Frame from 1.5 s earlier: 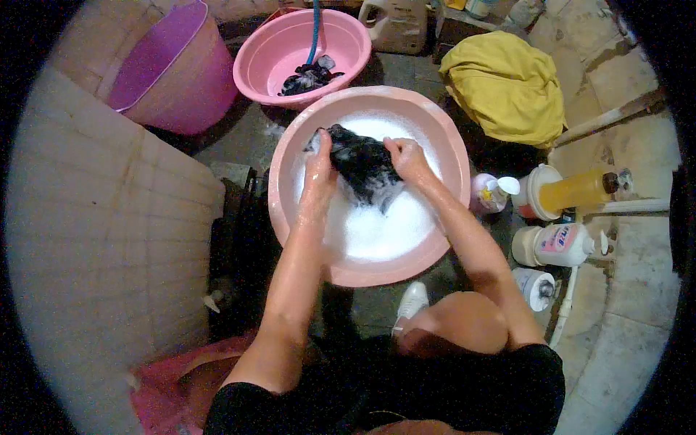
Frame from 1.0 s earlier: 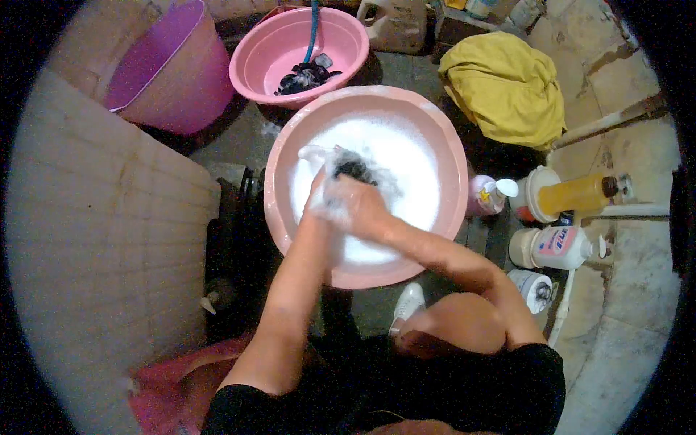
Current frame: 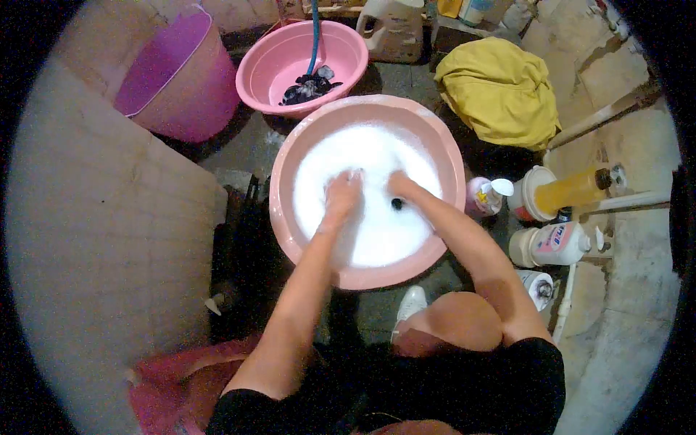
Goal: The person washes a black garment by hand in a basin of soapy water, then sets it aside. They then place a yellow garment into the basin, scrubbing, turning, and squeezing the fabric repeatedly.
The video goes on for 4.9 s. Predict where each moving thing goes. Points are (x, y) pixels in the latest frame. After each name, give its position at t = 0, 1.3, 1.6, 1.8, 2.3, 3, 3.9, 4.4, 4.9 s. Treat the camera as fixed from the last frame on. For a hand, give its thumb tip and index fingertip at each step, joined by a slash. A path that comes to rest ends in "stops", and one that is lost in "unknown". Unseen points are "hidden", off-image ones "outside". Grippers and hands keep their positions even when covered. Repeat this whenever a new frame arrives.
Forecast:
black garment: (396, 202) (371, 170) (380, 172) (373, 171) (392, 194) (300, 71) stops
yellow garment: (499, 91) (499, 91) (499, 91) (499, 91) (499, 91) (499, 91) (334, 99) (363, 185) (364, 200)
left hand: (364, 180)/(353, 178) (363, 183)/(365, 160) (366, 175)/(375, 164) (343, 145)/(369, 144) (390, 180)/(384, 173) (293, 107)/(300, 105) (251, 110)/(286, 94) (345, 212)/(340, 168) (354, 221)/(346, 187)
right hand: (372, 179)/(371, 165) (366, 161)/(379, 141) (382, 159)/(385, 145) (362, 171)/(377, 156) (381, 179)/(376, 181) (471, 93)/(501, 70) (412, 150)/(384, 122) (389, 162)/(389, 131) (371, 211)/(363, 177)

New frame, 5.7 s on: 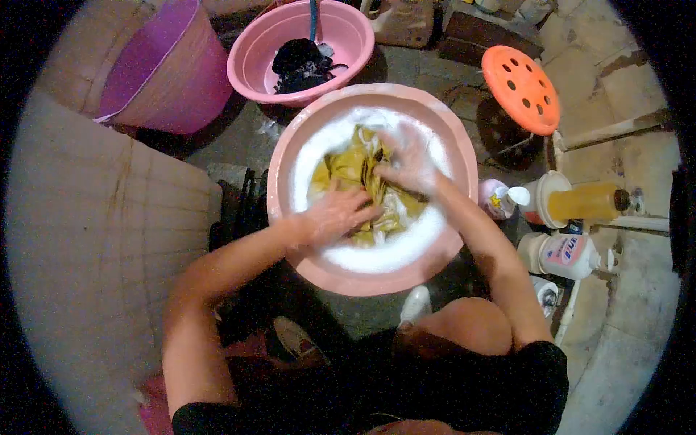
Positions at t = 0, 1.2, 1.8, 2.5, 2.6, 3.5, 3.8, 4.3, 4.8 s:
yellow garment: (364, 187) (357, 180) (371, 185) (383, 178) (377, 191) (372, 149) (372, 147) (375, 175) (375, 198)
left hand: (349, 237)/(380, 204) (352, 200)/(369, 168) (359, 168)/(346, 146) (321, 130)/(322, 119) (348, 159)/(345, 142) (329, 145)/(309, 138) (333, 126)/(332, 106) (326, 144)/(340, 137) (360, 159)/(377, 166)
right hand: (380, 166)/(386, 130) (370, 209)/(383, 170) (385, 152)/(390, 157) (425, 134)/(432, 122) (392, 154)/(399, 132) (419, 110)/(413, 101) (414, 109)/(413, 95) (331, 218)/(335, 203) (362, 160)/(370, 159)

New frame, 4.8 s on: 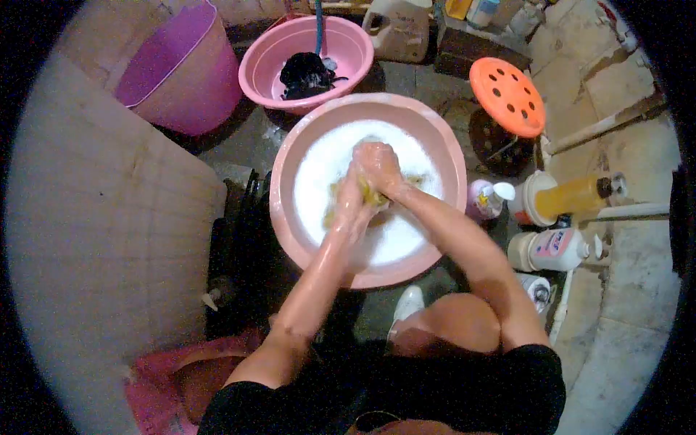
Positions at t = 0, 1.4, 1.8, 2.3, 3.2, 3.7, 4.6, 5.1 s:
yellow garment: (369, 195) (371, 164) (371, 167) (362, 159) (376, 190) (375, 199) (378, 195) (379, 156)
left hand: (355, 157)/(370, 163) (327, 140)/(326, 129) (321, 140)/(329, 132) (304, 122)/(318, 117) (345, 148)/(356, 141) (359, 157)/(373, 155) (359, 163)/(373, 165) (347, 140)/(389, 164)
right hand: (358, 162)/(366, 161) (418, 125)/(417, 124) (423, 123)/(421, 124) (408, 115)/(401, 118) (337, 163)/(339, 160) (346, 164)/(354, 167) (373, 138)/(379, 152) (400, 90)/(398, 92)

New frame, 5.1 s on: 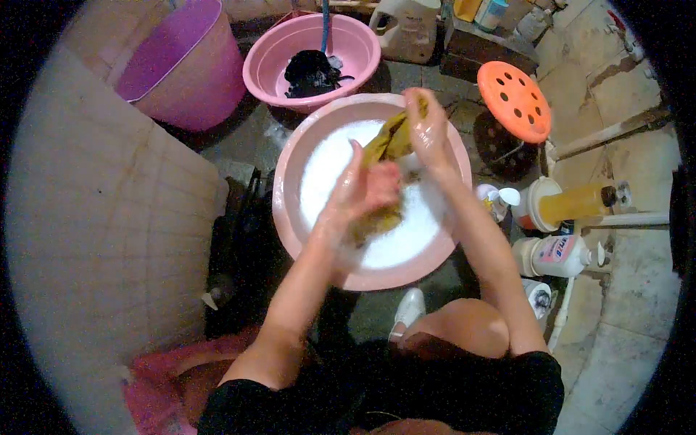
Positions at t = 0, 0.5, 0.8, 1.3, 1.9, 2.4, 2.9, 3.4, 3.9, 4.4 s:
yellow garment: (386, 158) (367, 192) (359, 190) (365, 198) (369, 217) (376, 181) (375, 188) (365, 177) (370, 166) (389, 193)
left hand: (354, 141)/(396, 166) (345, 149)/(360, 147) (349, 164)/(361, 162) (362, 164)/(369, 173) (361, 188)/(350, 183) (331, 150)/(357, 149) (366, 165)/(380, 163) (346, 171)/(364, 169) (347, 129)/(372, 126) (377, 178)/(390, 176)
right hand: (410, 91)/(408, 93) (341, 197)/(345, 192) (356, 173)/(359, 174) (351, 173)/(357, 172) (366, 172)/(366, 166) (325, 199)/(333, 196) (368, 171)/(372, 170) (356, 190)/(359, 191) (360, 178)/(379, 139) (392, 164)/(404, 162)

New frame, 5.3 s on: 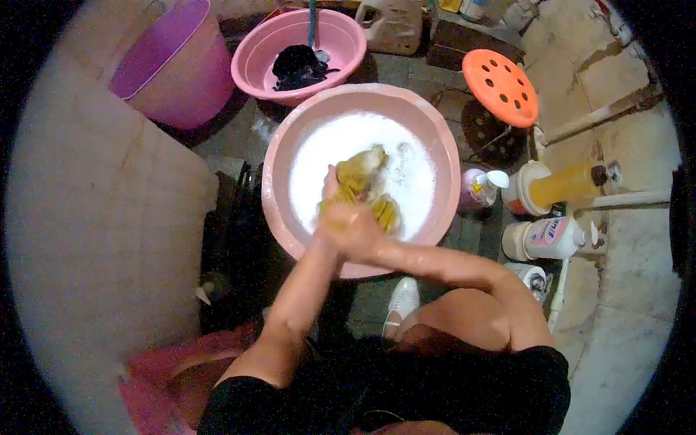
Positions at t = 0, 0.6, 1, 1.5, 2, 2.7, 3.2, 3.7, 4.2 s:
yellow garment: (360, 189) (370, 157) (346, 154) (358, 184) (357, 168) (366, 181) (368, 163) (342, 154) (367, 169)
left hand: (348, 161)/(372, 160) (362, 113)/(372, 117) (360, 152)/(343, 126) (353, 147)/(349, 150) (355, 158)/(366, 153) (357, 165)/(367, 163) (325, 141)/(345, 141) (366, 174)/(363, 162) (356, 142)/(368, 154)
right hand: (340, 194)/(343, 195) (385, 176)/(400, 112) (379, 144)/(379, 128) (371, 131)/(375, 128) (372, 146)/(376, 151) (372, 147)/(374, 150) (394, 129)/(396, 142) (377, 186)/(379, 178) (330, 207)/(339, 193)

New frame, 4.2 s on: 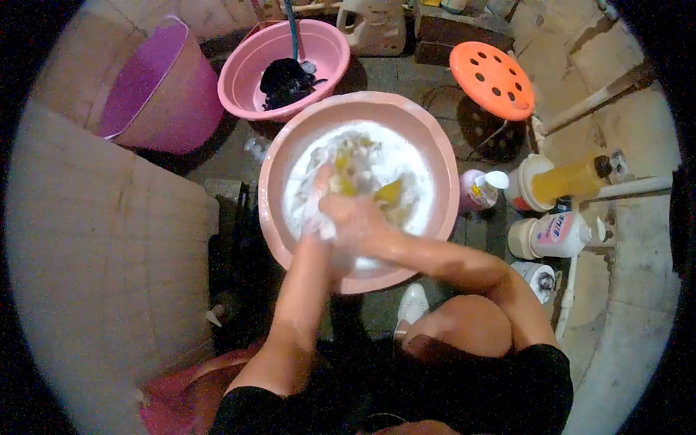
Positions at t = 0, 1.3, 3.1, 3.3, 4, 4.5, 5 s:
yellow garment: (359, 183) (343, 177) (353, 184) (367, 190) (328, 178) (333, 165) (342, 181)
left hand: (346, 156)/(360, 165) (329, 167)/(334, 148) (332, 167)/(348, 162) (343, 162)/(360, 161) (266, 139)/(283, 133) (305, 147)/(301, 143) (322, 152)/(334, 154)
right hand: (324, 227)/(332, 212) (384, 205)/(360, 184) (340, 190)/(343, 186) (358, 168)/(363, 169) (394, 202)/(398, 191) (382, 191)/(383, 171) (366, 167)/(369, 165)

